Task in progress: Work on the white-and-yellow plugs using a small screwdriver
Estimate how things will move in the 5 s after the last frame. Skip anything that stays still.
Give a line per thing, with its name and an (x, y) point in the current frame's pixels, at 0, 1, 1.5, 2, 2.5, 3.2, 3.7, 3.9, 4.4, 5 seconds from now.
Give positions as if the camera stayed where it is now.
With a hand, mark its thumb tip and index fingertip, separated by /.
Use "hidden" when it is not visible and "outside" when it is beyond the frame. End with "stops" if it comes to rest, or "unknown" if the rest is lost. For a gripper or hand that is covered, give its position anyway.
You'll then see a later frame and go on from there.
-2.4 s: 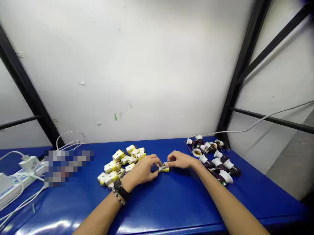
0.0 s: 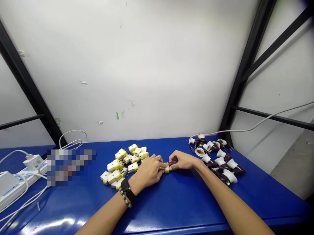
small screwdriver with dark red handle: (173, 163) (173, 146) (169, 143) (169, 143) (168, 143) (169, 143) (168, 150) (167, 150) (165, 151) (164, 151)
left hand: (164, 169)/(168, 170) (157, 164)/(158, 167) (158, 149)/(158, 151) (157, 147)/(156, 147) (156, 145)/(154, 145) (160, 149)/(158, 149) (162, 154)/(164, 154) (165, 158)/(168, 158) (164, 161)/(167, 163) (161, 162)/(166, 166)
right hand: (170, 170)/(173, 169) (174, 136)/(171, 142) (174, 135)/(172, 140) (174, 135)/(172, 140) (173, 136)/(171, 140) (173, 135)/(172, 140) (167, 142)/(166, 149) (163, 145)/(164, 152) (161, 148)/(159, 149) (159, 150)/(159, 149)

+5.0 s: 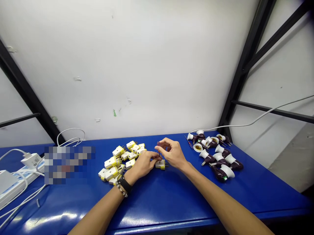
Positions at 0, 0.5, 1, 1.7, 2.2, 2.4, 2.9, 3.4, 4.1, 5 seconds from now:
small screwdriver with dark red handle: (161, 148) (161, 148) (161, 147) hidden hidden hidden hidden (167, 145) (161, 148) (162, 149)
white-and-yellow plug: (160, 164) (160, 164) (161, 165) (154, 157) (150, 151) (150, 151) (150, 151) (160, 162) (161, 164) (161, 165)
left hand: (159, 158)/(164, 162) (159, 158)/(163, 162) (161, 161)/(162, 162) (130, 149)/(127, 147) (170, 182)/(173, 168) (168, 184)/(171, 168) (157, 164)/(155, 151) (158, 167)/(160, 165) (160, 159)/(164, 160) (161, 159)/(162, 160)
right hand: (156, 147)/(156, 146) (156, 146)/(155, 146) (156, 146)/(158, 146) (169, 148)/(170, 148) (163, 156)/(161, 153) (163, 155)/(161, 152) (171, 153)/(174, 153) (168, 134)/(169, 137) (159, 144)/(159, 145) (158, 142)/(156, 146)

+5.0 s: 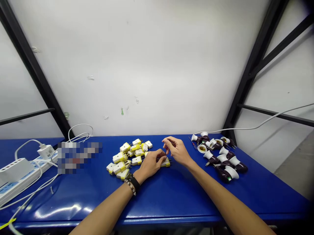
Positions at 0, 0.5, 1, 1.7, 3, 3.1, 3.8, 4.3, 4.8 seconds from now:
small screwdriver with dark red handle: (167, 147) (166, 148) (167, 148) (166, 149) (169, 159) (169, 159) (174, 157) hidden hidden
white-and-yellow plug: (166, 163) (166, 164) (166, 166) (166, 167) (165, 168) (165, 168) (170, 171) (179, 159) (184, 157)
white plug cover: hidden hidden hidden hidden (164, 166) (164, 167) (166, 180) (169, 169) (174, 160)
left hand: (165, 157)/(167, 159) (166, 158)/(168, 157) (167, 159)/(168, 161) (169, 159)/(166, 162) (157, 154)/(159, 153) (159, 157)/(162, 156) (167, 168)/(168, 167) (170, 171)/(172, 164) (174, 164)/(176, 161)
right hand: (164, 140)/(162, 144) (165, 140)/(161, 140) (163, 144)/(160, 138) (161, 146)/(159, 144) (166, 174)/(166, 166) (165, 172)/(166, 166) (171, 172)/(171, 165) (181, 165)/(181, 158) (186, 161)/(185, 153)

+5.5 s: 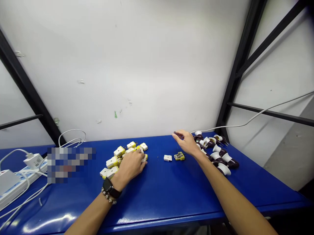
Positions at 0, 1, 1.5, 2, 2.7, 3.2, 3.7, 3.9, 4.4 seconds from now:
small screwdriver with dark red handle: (179, 136) (162, 152) (159, 154) stops
white-and-yellow plug: (144, 157) (157, 172) stops
left hand: (145, 161)/(143, 161) (154, 175)/(156, 169) (156, 163)/(158, 169) (157, 164)/(158, 168) (157, 165)/(158, 168) (158, 164)/(157, 168) (158, 164)/(159, 168) (159, 165)/(157, 168) (159, 164)/(159, 166)
right hand: (173, 134)/(174, 139) (154, 150)/(157, 154) (153, 153)/(154, 158) (155, 148)/(153, 154) (153, 149)/(152, 151) (154, 148)/(148, 150) (155, 147)/(149, 152) (152, 151)/(151, 151) (155, 146)/(153, 150)

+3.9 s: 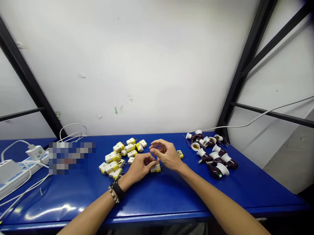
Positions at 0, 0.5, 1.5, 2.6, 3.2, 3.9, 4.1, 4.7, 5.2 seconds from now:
left hand: (157, 161)/(156, 165) (158, 160)/(157, 163) (159, 160)/(159, 163) (158, 171)/(158, 166) (156, 171)/(160, 162) (157, 160)/(161, 163) (158, 160)/(161, 163) (160, 161)/(159, 163) (161, 167)/(157, 161)
right hand: (151, 147)/(150, 147) (154, 143)/(153, 147) (153, 144)/(148, 148) (156, 141)/(155, 144) (157, 140)/(158, 143) (154, 146)/(156, 150) (154, 148)/(154, 150) (154, 145)/(153, 150) (155, 143)/(158, 152)

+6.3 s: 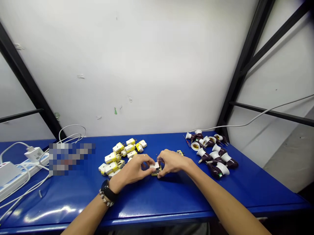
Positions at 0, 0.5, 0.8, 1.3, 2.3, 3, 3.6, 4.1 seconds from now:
small screwdriver with dark red handle: (161, 163) (167, 162) (167, 162) (168, 161) hidden (171, 140) (161, 154) (162, 155)
white-and-yellow plug: (157, 172) (163, 173) (164, 172) (166, 172) (184, 160) stops
white plug cover: (155, 166) (155, 156) (154, 157) (155, 148) (168, 154) (168, 154) hidden hidden
white-and-yellow plug: hidden hidden hidden hidden hidden (151, 178) (159, 172) (160, 173)
left hand: (155, 169)/(154, 166) (155, 154)/(154, 159) (155, 157)/(154, 154) (156, 150)/(157, 148) (153, 158)/(156, 153) (157, 186)/(154, 174) (160, 179)/(161, 170) (158, 166)/(162, 169)
right hand: (159, 179)/(161, 169) (167, 181)/(168, 170) (167, 181)/(168, 170) (170, 178)/(171, 169) (181, 155)/(183, 150) (165, 134)/(166, 140) (155, 151)/(157, 156) (155, 151)/(157, 156)

